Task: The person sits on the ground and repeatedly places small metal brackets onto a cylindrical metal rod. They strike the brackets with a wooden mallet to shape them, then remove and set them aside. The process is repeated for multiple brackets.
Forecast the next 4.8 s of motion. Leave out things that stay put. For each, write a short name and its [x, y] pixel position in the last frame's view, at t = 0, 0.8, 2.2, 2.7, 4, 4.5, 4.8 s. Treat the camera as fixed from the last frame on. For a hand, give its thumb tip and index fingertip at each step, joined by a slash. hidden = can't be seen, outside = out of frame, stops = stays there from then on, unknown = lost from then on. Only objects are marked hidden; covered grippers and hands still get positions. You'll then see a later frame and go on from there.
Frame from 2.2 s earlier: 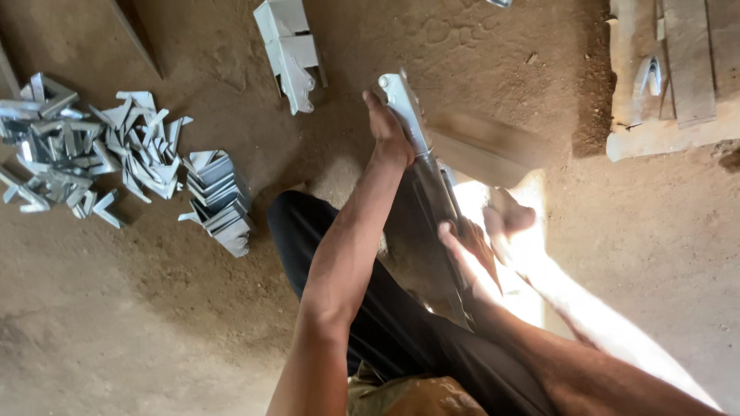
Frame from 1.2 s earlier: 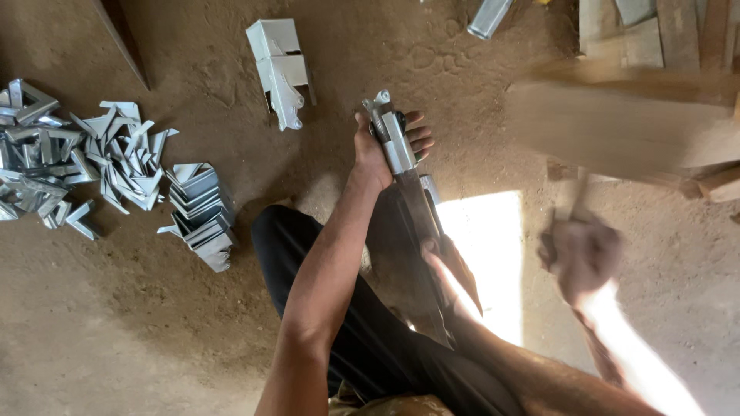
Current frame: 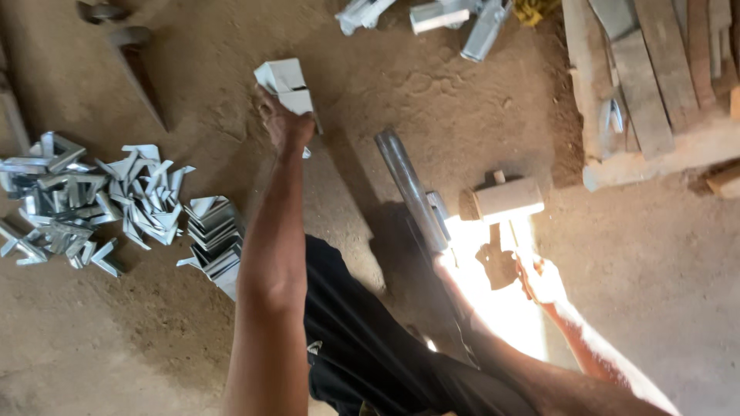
wooden mallet: [508, 200] [656, 223] [544, 99] [512, 177] [613, 201] [476, 147] [468, 153]
silver metal bracket: [296, 106] [416, 180] [404, 163] [385, 149] [398, 159] stops
left hand: [318, 108]/[251, 73] [350, 129]/[376, 136] [351, 104]/[422, 111] [398, 122]/[373, 108] [350, 143]/[379, 148] [358, 134]/[404, 139] [359, 132]/[404, 138]
right hand: [521, 256]/[522, 276] [597, 238]/[563, 244] [503, 171]/[487, 189] [519, 233]/[518, 254] [521, 236]/[511, 246] [489, 216]/[485, 236] [485, 209]/[485, 229]

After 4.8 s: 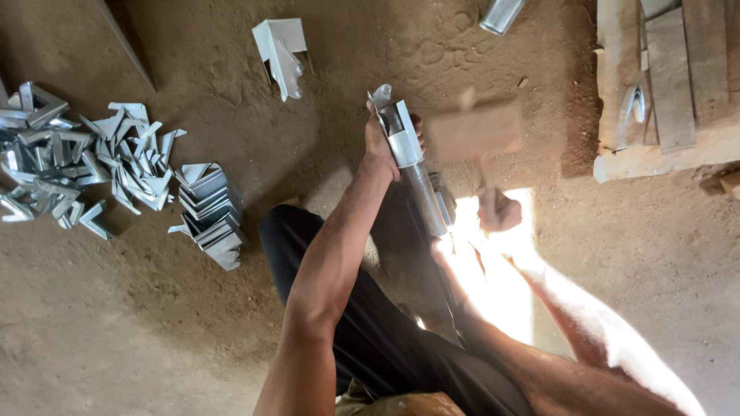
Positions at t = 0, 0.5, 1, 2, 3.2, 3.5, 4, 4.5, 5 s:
wooden mallet: [474, 132] [504, 149] [501, 178] [562, 123] [507, 184] [504, 182] [650, 251] [478, 133] [526, 71]
silver metal bracket: [281, 53] [281, 53] [281, 53] [281, 53] [281, 53] [345, 139] [422, 163] [404, 148] [403, 144]
left hand: [361, 102]/[408, 112] [364, 116]/[410, 116] [357, 114]/[411, 109] [360, 116]/[425, 119] [316, 43]/outside [348, 133]/[326, 87] [353, 100]/[374, 115] [343, 82]/[383, 92] [346, 71]/[413, 76]
right hand: [486, 192]/[484, 212] [501, 205]/[499, 224] [501, 229]/[495, 241] [552, 223]/[544, 240] [517, 241]/[515, 261] [513, 240]/[512, 245] [551, 213]/[531, 219] [503, 167]/[496, 188] [503, 155]/[488, 162]

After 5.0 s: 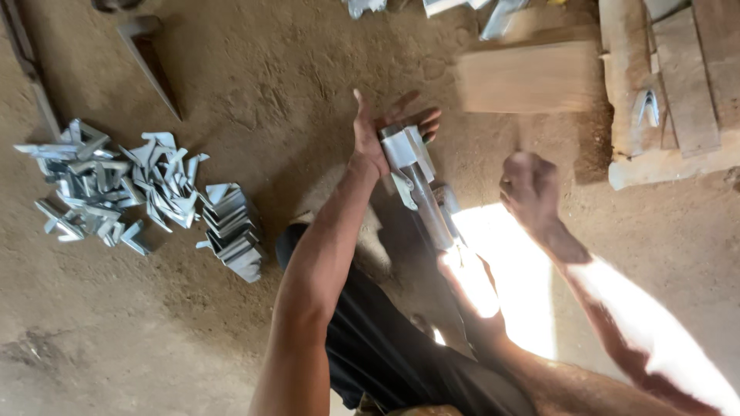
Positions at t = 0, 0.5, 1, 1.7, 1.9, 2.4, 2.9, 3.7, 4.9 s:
wooden mallet: [530, 79] [452, 118] [540, 178] [540, 190] [531, 181] [668, 306] [509, 142] [521, 163] [489, 160]
silver metal bracket: [407, 158] [403, 157] [397, 129] [385, 156] [410, 154] [411, 151] [401, 152] [403, 157] [407, 144]
left hand: [350, 91]/[417, 90] [349, 97]/[406, 94] [410, 97]/[376, 107] [428, 210]/[416, 154] [360, 138]/[371, 142] [361, 138]/[392, 141] [364, 128]/[403, 123] [366, 142]/[414, 141] [377, 125]/[400, 129]
right hand: [510, 165]/[496, 172] [487, 179]/[485, 200] [542, 231]/[537, 261] [547, 249]/[543, 273] [540, 244]/[539, 265] [425, 259]/[432, 247] [516, 215]/[518, 231] [525, 214]/[527, 239] [500, 232]/[506, 251]

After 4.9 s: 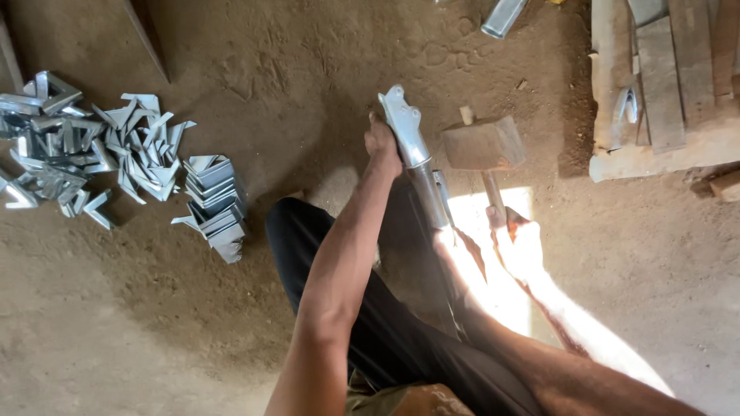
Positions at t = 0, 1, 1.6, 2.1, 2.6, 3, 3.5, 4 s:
wooden mallet: [482, 146] [474, 138] [514, 196] [513, 191] [513, 193] [514, 177] [609, 225] [457, 98]
silver metal bracket: [405, 126] [386, 68] hidden hidden hidden hidden hidden hidden
stack of nested metal brackets: [215, 206] [215, 206] [220, 218] [215, 220] [302, 88] [302, 101] stops
silver metal bracket: hidden hidden hidden hidden hidden [319, 152] [417, 159] [403, 151]
left hand: [375, 106]/[395, 115] [355, 33]/[398, 36] [236, 208]/[192, 170] [229, 230]/[198, 206] [332, 108]/[271, 70] [330, 142]/[254, 118] [354, 105]/[376, 122] [350, 88]/[402, 107]
right hand: [489, 214]/[493, 235] [490, 205]/[494, 220] [520, 245]/[517, 265] [522, 245]/[516, 261] [523, 248]/[518, 265] [516, 232]/[518, 242] [541, 198]/[517, 211] [487, 164]/[484, 178]

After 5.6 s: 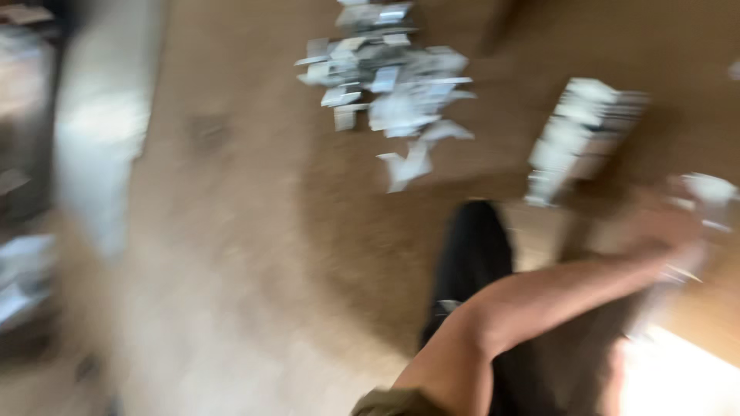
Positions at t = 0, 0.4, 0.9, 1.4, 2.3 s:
silver metal bracket: [705, 202] [699, 237] [668, 233] stops
left hand: [683, 184]/[683, 192] [665, 190]/[678, 211] [651, 189]/[681, 216] [663, 192]/[708, 234] [649, 200]/[691, 226]

